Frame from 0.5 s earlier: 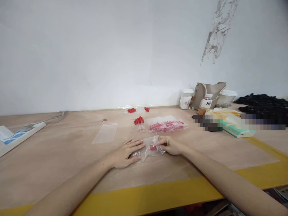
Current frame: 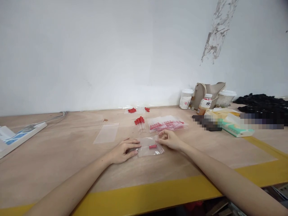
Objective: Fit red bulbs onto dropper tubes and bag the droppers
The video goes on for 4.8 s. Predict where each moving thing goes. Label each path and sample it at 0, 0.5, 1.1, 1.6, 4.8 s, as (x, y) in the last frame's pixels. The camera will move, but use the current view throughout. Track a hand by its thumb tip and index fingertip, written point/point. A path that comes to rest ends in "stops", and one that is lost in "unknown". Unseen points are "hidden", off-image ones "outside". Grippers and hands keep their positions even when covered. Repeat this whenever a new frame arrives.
dropper with red bulb: hidden hidden hidden (163, 123) (151, 150)
right hand: (157, 140)/(160, 136) (154, 127)/(155, 126) (142, 119)/(142, 119) (163, 115)/(164, 113) (170, 127)/(175, 124)

